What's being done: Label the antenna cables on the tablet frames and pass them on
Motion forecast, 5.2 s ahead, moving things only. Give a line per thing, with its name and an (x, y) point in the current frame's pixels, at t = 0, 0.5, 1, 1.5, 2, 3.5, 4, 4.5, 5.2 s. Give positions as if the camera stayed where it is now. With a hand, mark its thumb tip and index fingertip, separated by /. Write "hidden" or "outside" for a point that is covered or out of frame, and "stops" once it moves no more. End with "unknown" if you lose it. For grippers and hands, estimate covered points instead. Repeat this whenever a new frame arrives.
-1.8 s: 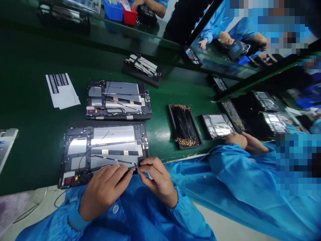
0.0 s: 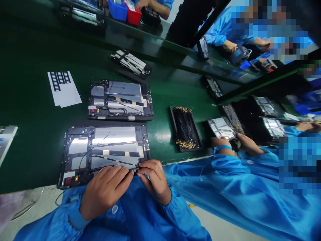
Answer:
black tablet frame with silver panel: (105, 154) (105, 154) (109, 154) (117, 101) (122, 99) stops
black tablet frame with silver panel: (130, 63) (130, 63) (130, 63) (130, 63) (102, 54) (106, 150) stops
left hand: (126, 178)/(133, 174) (126, 180)/(133, 174) (72, 173)/(54, 151) (83, 104)/(77, 88) (75, 44)/(70, 41) (25, 125)/(38, 118) (62, 108)/(58, 97) (60, 108)/(35, 85) (61, 102)/(44, 84)
right hand: (140, 174)/(137, 171) (137, 177)/(135, 171) (139, 169)/(147, 152) (143, 124)/(153, 105) (129, 60)/(130, 62) (123, 126)/(122, 115) (65, 134)/(61, 125) (54, 104)/(55, 102) (55, 120)/(51, 124)

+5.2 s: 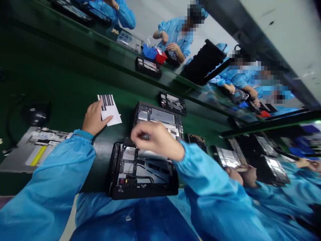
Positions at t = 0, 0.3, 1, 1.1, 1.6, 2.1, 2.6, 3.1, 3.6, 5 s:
left hand: (113, 116)/(103, 100) (118, 141)/(120, 132) (140, 196)/(143, 192) (140, 195)/(143, 191) (138, 194)/(143, 190) (138, 193)/(144, 189) (138, 194)/(144, 190) (140, 197)/(144, 192) (105, 116)/(100, 98) (150, 186)/(159, 176)
right hand: (133, 136)/(130, 139) (155, 192)/(153, 195) (148, 194)/(145, 192) (148, 194)/(144, 192) (151, 192)/(149, 190) (151, 192)/(149, 189) (151, 191)/(148, 189) (149, 200)/(147, 189) (110, 112)/(109, 113) (187, 194)/(184, 193)

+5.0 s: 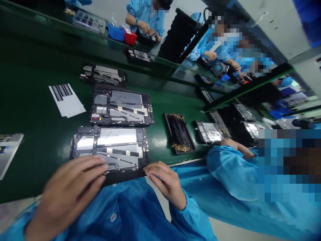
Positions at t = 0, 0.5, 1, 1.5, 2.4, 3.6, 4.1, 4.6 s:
black tablet frame with silver panel: (111, 151) (111, 151) (111, 151) (111, 151) (110, 163) (84, 58) stops
black tablet frame with silver panel: (104, 75) (104, 75) (104, 75) (104, 75) (104, 75) (73, 80) (85, 78) (110, 157)
left hand: (96, 175)/(105, 163) (132, 180)/(133, 176) (131, 180)/(133, 175) (132, 178)/(135, 172) (73, 180)/(58, 154) unknown
right hand: (149, 175)/(144, 175) (143, 175)/(140, 173) (140, 172)/(136, 170) (141, 172)/(140, 169) (138, 188)/(147, 159) (85, 69)/(88, 72) (126, 70)/(123, 61) (149, 140)/(143, 135)

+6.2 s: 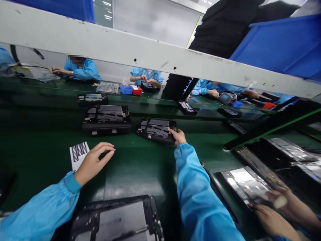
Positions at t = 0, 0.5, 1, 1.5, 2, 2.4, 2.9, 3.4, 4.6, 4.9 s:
black tablet frame with silver panel: (157, 130) outside outside stops
left hand: (113, 153)/(114, 153) outside (70, 180)/(76, 166) (80, 179)/(72, 161) (81, 176)/(78, 160) outside outside outside (83, 180)/(75, 160) (86, 182)/(71, 161)
right hand: (169, 128)/(170, 129) (169, 231)/(164, 212) (101, 171)/(101, 172) (81, 170)/(80, 172) (93, 176)/(92, 180) outside outside outside (89, 170)/(88, 170) (81, 169)/(81, 171)

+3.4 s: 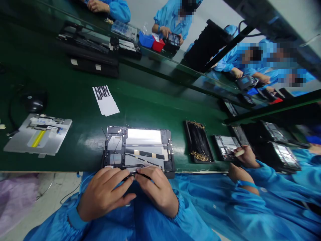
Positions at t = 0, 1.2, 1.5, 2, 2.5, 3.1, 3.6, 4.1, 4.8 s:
left hand: (132, 191)/(133, 181) (103, 111)/(95, 91) (104, 114)/(91, 91) (107, 106)/(99, 92) (137, 189)/(147, 179) (161, 182)/(162, 178) (163, 180)/(163, 174) (163, 180)/(164, 174) (135, 171)/(136, 152)
right hand: (141, 184)/(135, 177) (109, 103)/(108, 103) (99, 103)/(99, 105) (142, 115)/(141, 118) (173, 178)/(169, 177) (170, 176)/(166, 174) (169, 176)/(164, 173) (170, 179)/(168, 172) (169, 176)/(177, 161)

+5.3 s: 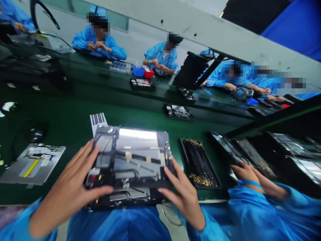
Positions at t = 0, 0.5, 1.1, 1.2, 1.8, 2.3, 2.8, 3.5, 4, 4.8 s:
black tablet frame with silver panel: (129, 157) (133, 135) stops
left hand: (108, 178)/(100, 145) (104, 130)/(104, 121) (97, 133)/(98, 123) (98, 132)/(98, 123) (89, 132)/(90, 127) (110, 218)/(111, 215) (113, 219)/(116, 214) (114, 218)/(115, 212) (109, 211)/(118, 209) (93, 153)/(99, 145)
right hand: (161, 185)/(164, 167) (148, 141)/(148, 135) (98, 128)/(99, 129) (98, 128)/(98, 128) (130, 201)/(125, 201) (124, 222)/(120, 219) (123, 222)/(118, 217) (123, 222)/(118, 216) (126, 217)/(123, 211) (116, 173)/(114, 168)

